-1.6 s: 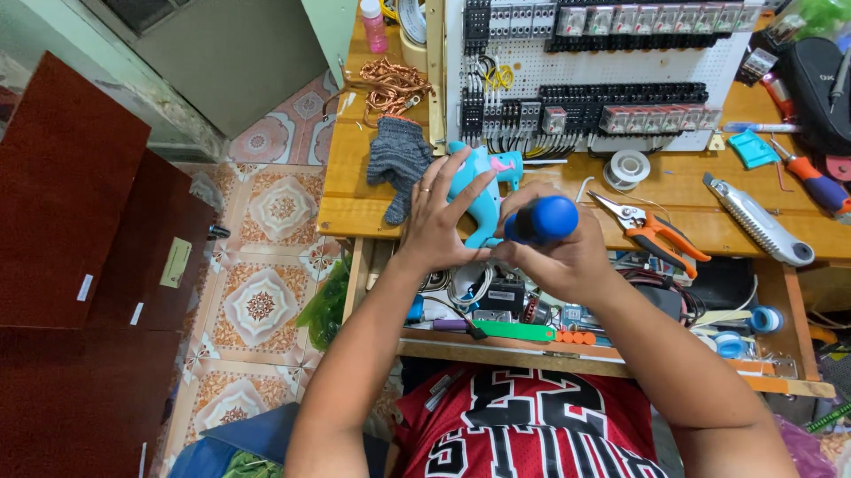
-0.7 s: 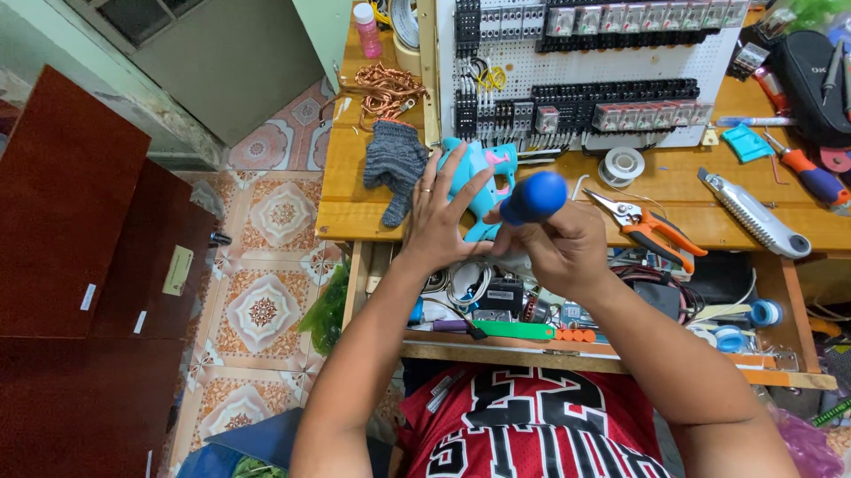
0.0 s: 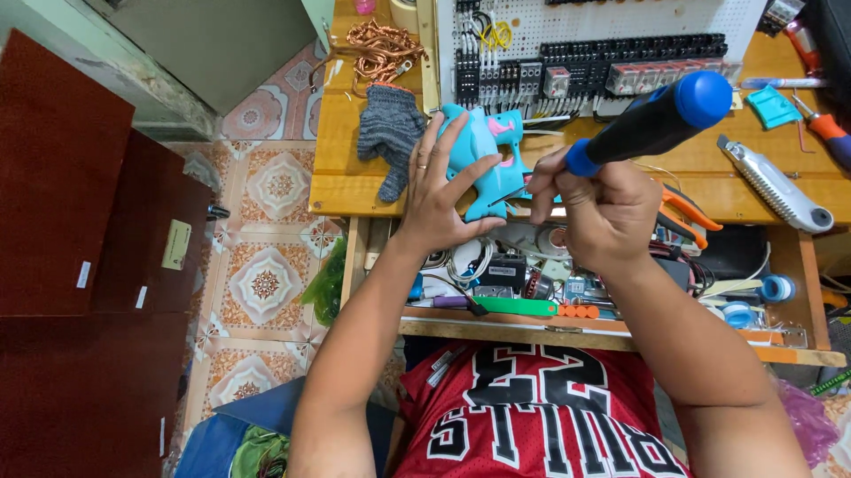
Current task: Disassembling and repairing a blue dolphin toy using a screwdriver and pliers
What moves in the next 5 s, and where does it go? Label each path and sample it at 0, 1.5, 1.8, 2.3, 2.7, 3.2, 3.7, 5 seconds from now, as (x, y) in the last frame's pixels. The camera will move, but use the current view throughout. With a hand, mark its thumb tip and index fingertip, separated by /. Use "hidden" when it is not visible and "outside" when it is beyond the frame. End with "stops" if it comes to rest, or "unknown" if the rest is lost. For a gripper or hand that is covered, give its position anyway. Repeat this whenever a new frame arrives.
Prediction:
blue dolphin toy: (481, 158) (485, 155) (486, 154) (487, 157) (483, 159) (495, 154) (504, 149) (516, 154)
blue and black screwdriver: (592, 154) (521, 195) (533, 197) (558, 196) (601, 180) (656, 175) outside outside
left hand: (512, 222)/(503, 158) (502, 216)/(501, 171) (498, 212)/(500, 171) (506, 216)/(501, 172) (506, 216)/(500, 175) (507, 200)/(496, 196) (651, 178)/(643, 179) (519, 134)/(514, 99)
right hand: (563, 168)/(547, 168) (503, 197)/(512, 213) (504, 208)/(523, 189) (530, 196)/(518, 209) (573, 185)/(559, 191) (613, 183)/(594, 188) outside outside

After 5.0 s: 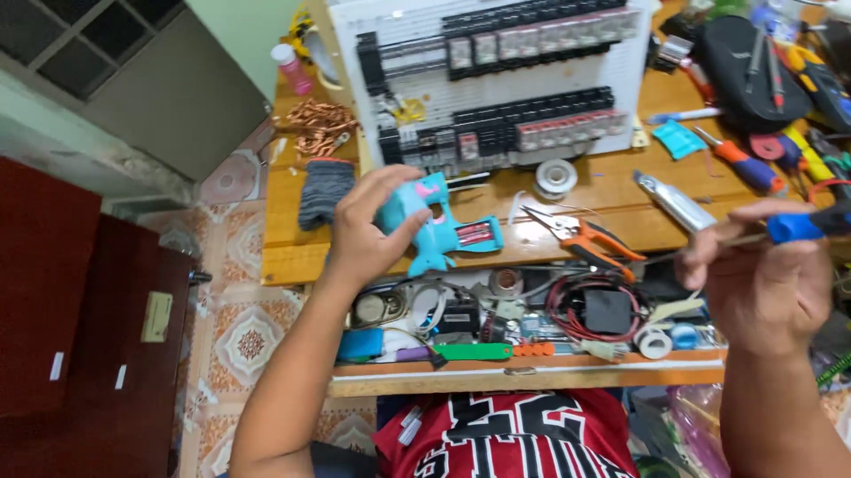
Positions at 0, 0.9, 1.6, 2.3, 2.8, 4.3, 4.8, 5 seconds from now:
blue dolphin toy: (432, 223) (407, 217) (403, 227) (416, 232) (424, 236) stops
blue and black screwdriver: (795, 228) (402, 98) (359, 156) (344, 151) (319, 176) (349, 139) (354, 145) (350, 149)
left hand: (427, 208)/(419, 177) (398, 235)/(363, 167) (396, 241)/(368, 175) (412, 243)/(372, 177) (414, 242)/(375, 174) (409, 256)/(379, 187) stops
right hand: (795, 247)/(742, 215) (392, 108)/(402, 99) (327, 176)/(337, 165) (319, 177)/(322, 165) (310, 197)/(311, 197) (344, 156)/(333, 162) (349, 163)/(345, 175) (329, 181)/(338, 174)

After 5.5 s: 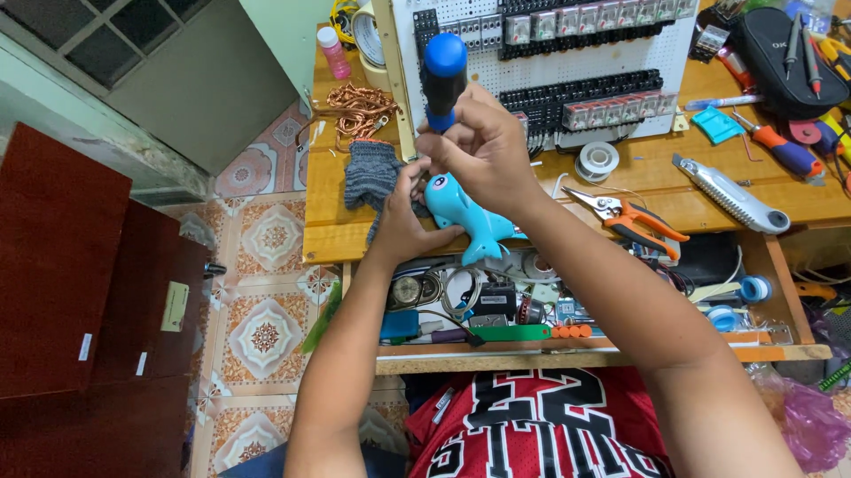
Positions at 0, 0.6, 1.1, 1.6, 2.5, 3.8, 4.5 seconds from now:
blue and black screwdriver: (441, 114) (444, 122) (476, 96) (485, 97) (541, 97) (603, 89) (603, 95)
left hand: (462, 226)/(432, 161) (460, 226)/(432, 163) (464, 230)/(435, 161) (441, 192)/(430, 167) (470, 219)/(447, 176) (464, 207)/(441, 169) (479, 180)/(473, 165)
right hand: (417, 136)/(419, 137) (421, 143)/(467, 165) (457, 118)/(445, 111) (464, 120)/(454, 116) (512, 113)/(500, 109) (568, 103)/(552, 99) (566, 111)/(550, 106)

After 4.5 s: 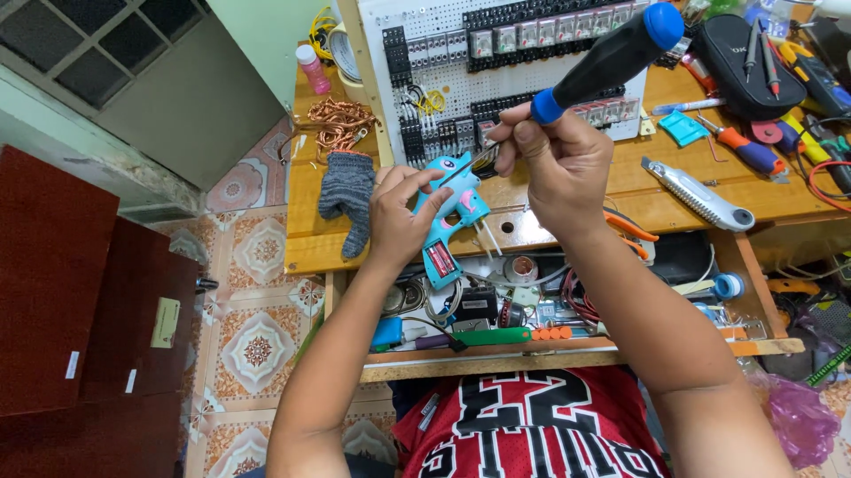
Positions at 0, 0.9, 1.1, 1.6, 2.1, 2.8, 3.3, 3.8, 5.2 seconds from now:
blue dolphin toy: (448, 208) (445, 217) (409, 209) (409, 209) (409, 209) (434, 206) (438, 210) (446, 212) (455, 241)
blue and black screwdriver: (552, 104) (688, 100) (837, 125) outside outside (739, 135) (710, 111) (710, 104) (682, 92)
left hand: (448, 187)/(442, 173) (472, 179)/(470, 179) (526, 173)/(517, 175) (681, 174)/(672, 171) (699, 177)/(690, 169) (429, 173)/(424, 166) (443, 213)/(408, 165) (456, 233)/(415, 168) (455, 230)/(426, 168)
right hand: (519, 119)/(505, 115) (638, 118)/(621, 111) (773, 144)/(759, 133) outside outside (752, 151)/(750, 146) (729, 127)/(726, 120) (725, 117)/(724, 115) (497, 220)/(494, 204)

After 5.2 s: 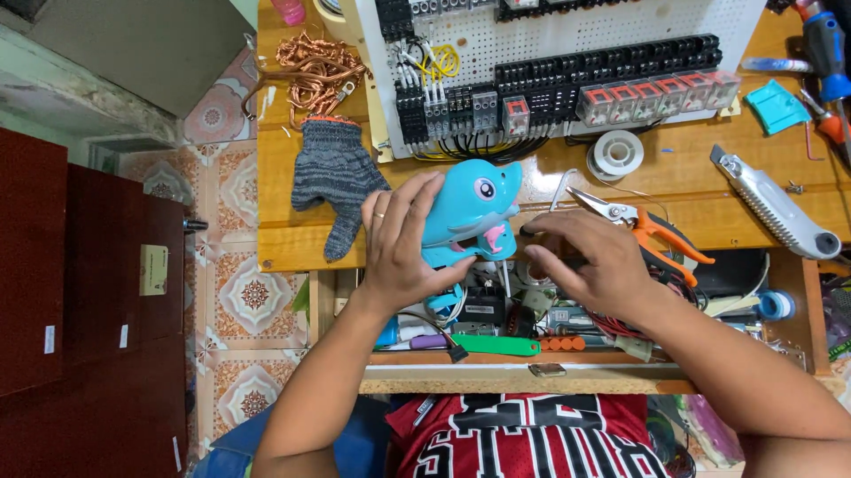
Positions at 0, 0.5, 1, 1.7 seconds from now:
right hand: (530, 246)/(529, 226) (522, 252)/(517, 229) (520, 259)/(516, 238) (495, 265)/(496, 221)

